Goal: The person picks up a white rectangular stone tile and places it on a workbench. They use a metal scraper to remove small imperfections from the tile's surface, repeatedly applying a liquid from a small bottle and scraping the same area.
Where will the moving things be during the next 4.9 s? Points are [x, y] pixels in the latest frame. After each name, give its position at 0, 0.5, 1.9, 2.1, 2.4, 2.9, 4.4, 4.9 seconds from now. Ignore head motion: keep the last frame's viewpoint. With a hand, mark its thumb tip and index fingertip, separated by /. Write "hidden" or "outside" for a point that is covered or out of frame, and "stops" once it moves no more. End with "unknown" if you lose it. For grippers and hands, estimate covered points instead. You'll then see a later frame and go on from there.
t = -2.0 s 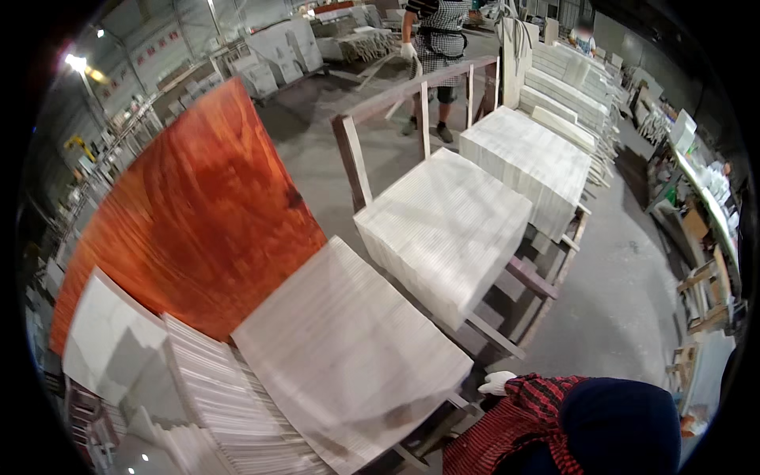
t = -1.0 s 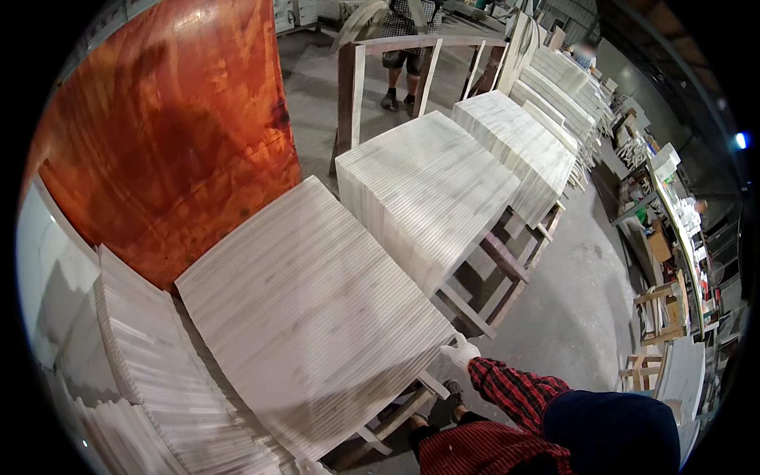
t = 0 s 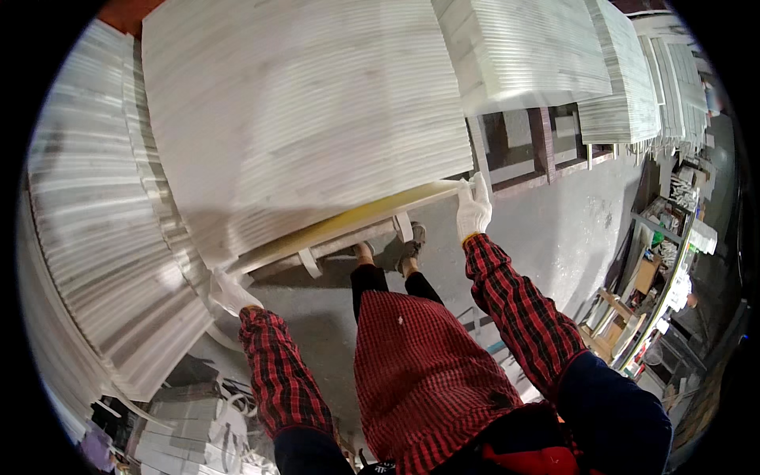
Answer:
white rectangular marble tile: [347, 226] [353, 234] [395, 280] [426, 264] [463, 241] [445, 237] [270, 397] [239, 403]
left hand: [214, 266]/[213, 271] [219, 283]/[219, 278] [256, 293]/[268, 300] [271, 289]/[285, 278] [282, 286]/[302, 272] [329, 313]/[304, 301] [259, 463]/[262, 437] outside/[249, 455]
right hand: [465, 181]/[476, 174] [493, 188]/[475, 185] [510, 236]/[503, 230] [530, 262]/[533, 259] [572, 246]/[568, 239] [549, 190]/[532, 188] [276, 247]/[288, 236] [198, 267]/[213, 257]

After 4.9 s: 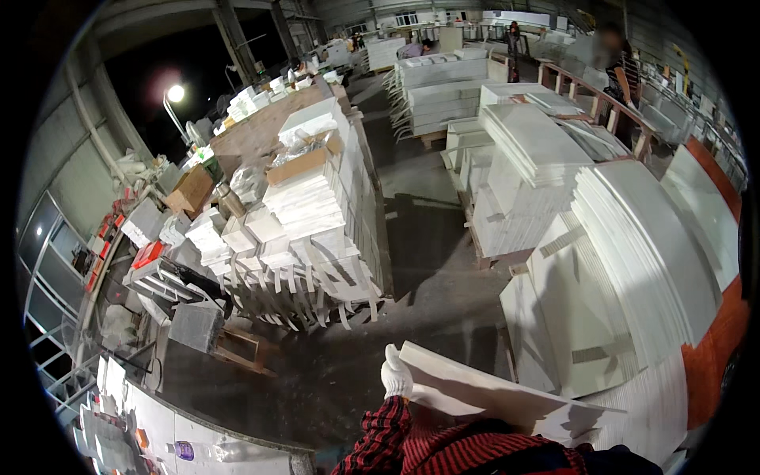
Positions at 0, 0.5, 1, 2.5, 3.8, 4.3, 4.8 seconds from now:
white rectangular marble tile: [505, 398] [458, 368] [384, 339] [236, 366] [179, 410] [185, 416] [194, 424]
left hand: [386, 344]/[407, 354] [338, 330]/[363, 336] [264, 354]/[283, 351] [320, 443]/[307, 437] [199, 441]/[220, 445] [198, 442]/[212, 446] [195, 450]/[210, 454]
right hand: [596, 398]/[588, 404] [551, 338]/[546, 345] [462, 270]/[463, 279] [175, 327]/[183, 328] [135, 386]/[139, 388] [135, 389]/[138, 388] [147, 385]/[149, 385]

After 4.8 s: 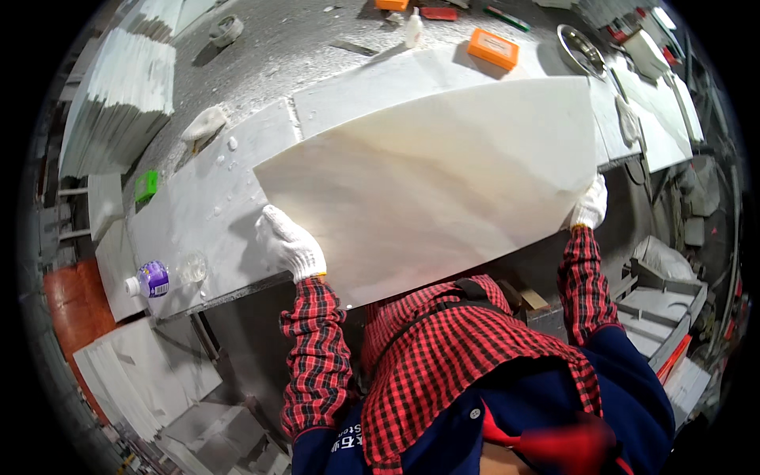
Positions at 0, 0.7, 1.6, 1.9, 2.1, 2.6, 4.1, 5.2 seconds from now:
white rectangular marble tile: [439, 184] [442, 185] [426, 177] [417, 165] [415, 173] stops
white cloth rag: [627, 121] [627, 121] [627, 121] [627, 121] [627, 121] [619, 116] [341, 122] [315, 290]
left hand: [269, 209]/[272, 213] [246, 218]/[247, 199] [258, 304]/[263, 285] [254, 293]/[257, 279] [251, 298]/[252, 287] [252, 275]/[253, 268] [268, 274]/[269, 265] [245, 310]/[253, 294]
right hand: [597, 177]/[596, 176] [604, 167]/[601, 166] [585, 191]/[568, 179] [578, 176]/[558, 166] [590, 182]/[572, 176] [608, 125]/[626, 122] [361, 135]/[349, 112] [349, 294]/[319, 297]

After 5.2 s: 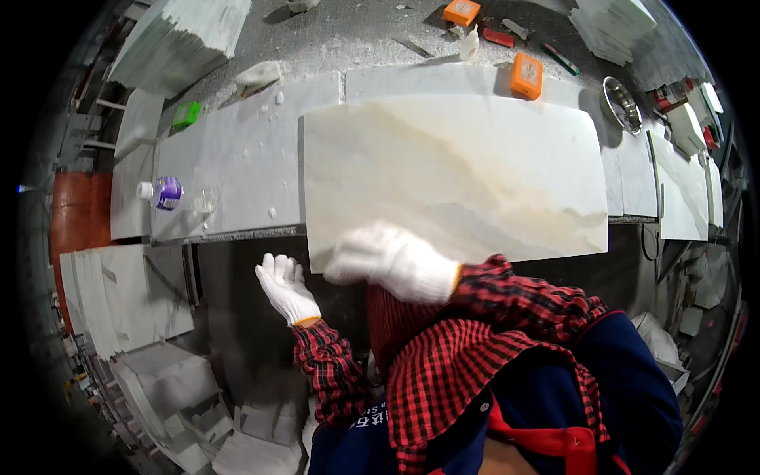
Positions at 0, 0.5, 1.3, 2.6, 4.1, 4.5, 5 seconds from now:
white cloth rag: [347, 264] [384, 260] [612, 227] [611, 162] [619, 179] [634, 180] [634, 180]
metal scraper blade: [624, 128] [624, 128] [624, 128] [624, 128] [624, 128] [610, 115] [614, 112]
left hand: [257, 267]/[268, 254] [270, 251]/[276, 240] [277, 250]/[279, 238] [278, 246]/[268, 247] [277, 235]/[270, 236] [278, 238]/[272, 239] [283, 240]/[277, 242]
right hand: [374, 278]/[344, 273] [403, 296]/[376, 292] [612, 246]/[620, 228] [621, 174]/[624, 155] [634, 160]/[642, 153] [612, 123]/[609, 117] [622, 128]/[614, 117]

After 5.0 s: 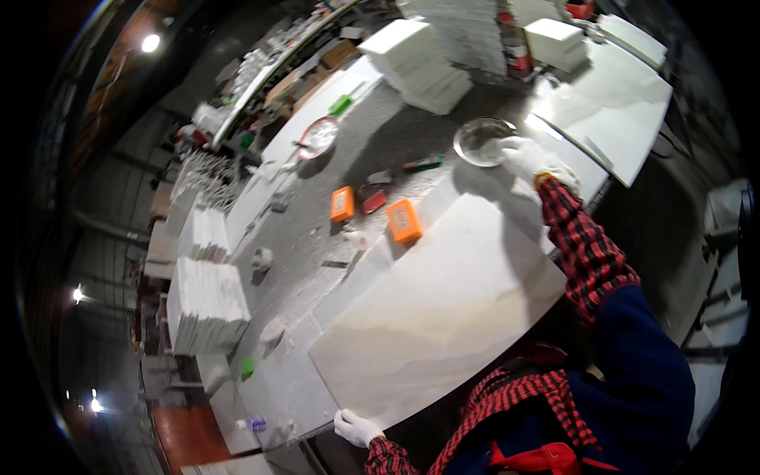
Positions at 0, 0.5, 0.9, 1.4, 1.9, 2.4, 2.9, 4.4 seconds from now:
metal scraper blade: [493, 147] [496, 158] [473, 205] [457, 267] [443, 279] [444, 275] [443, 284] [500, 143]
left hand: [342, 410]/[342, 411] [345, 409]/[344, 410] [345, 408]/[345, 408] [345, 400]/[337, 396] [349, 400]/[341, 396] [350, 398]/[343, 394] [350, 397]/[342, 393] [342, 398]/[334, 397]
right hand: [509, 152]/[500, 146] [513, 158]/[506, 151] [493, 206]/[487, 198] [473, 267]/[470, 260] [462, 281]/[453, 271] [463, 283]/[455, 271] [467, 293]/[454, 284] [513, 149]/[504, 140]

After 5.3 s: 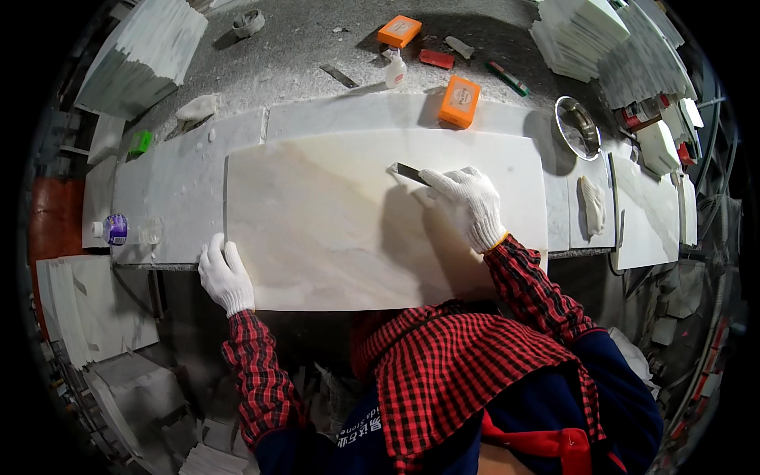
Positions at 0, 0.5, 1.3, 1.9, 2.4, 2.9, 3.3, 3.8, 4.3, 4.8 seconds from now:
metal scraper blade: [412, 173] [416, 168] [367, 163] [414, 163] [418, 179] [510, 155] stops
small white squeeze bottle: [395, 70] [395, 70] [395, 70] [395, 70] [395, 70] [395, 70] [395, 70] [357, 125] [408, 214] [414, 210]
left hand: [228, 243]/[217, 237] [229, 243]/[219, 238] [231, 244]/[219, 237] [229, 243]/[218, 237] [227, 243]/[217, 237] [305, 149]/[295, 132] [386, 90]/[363, 70] [358, 137]/[352, 131] [399, 230]/[390, 238] [399, 221]/[393, 235]
right hand: [436, 194]/[427, 174] [436, 188]/[430, 169] [395, 178]/[387, 162] [441, 177]/[432, 163] [452, 191]/[439, 179] [519, 180]/[521, 166] stops

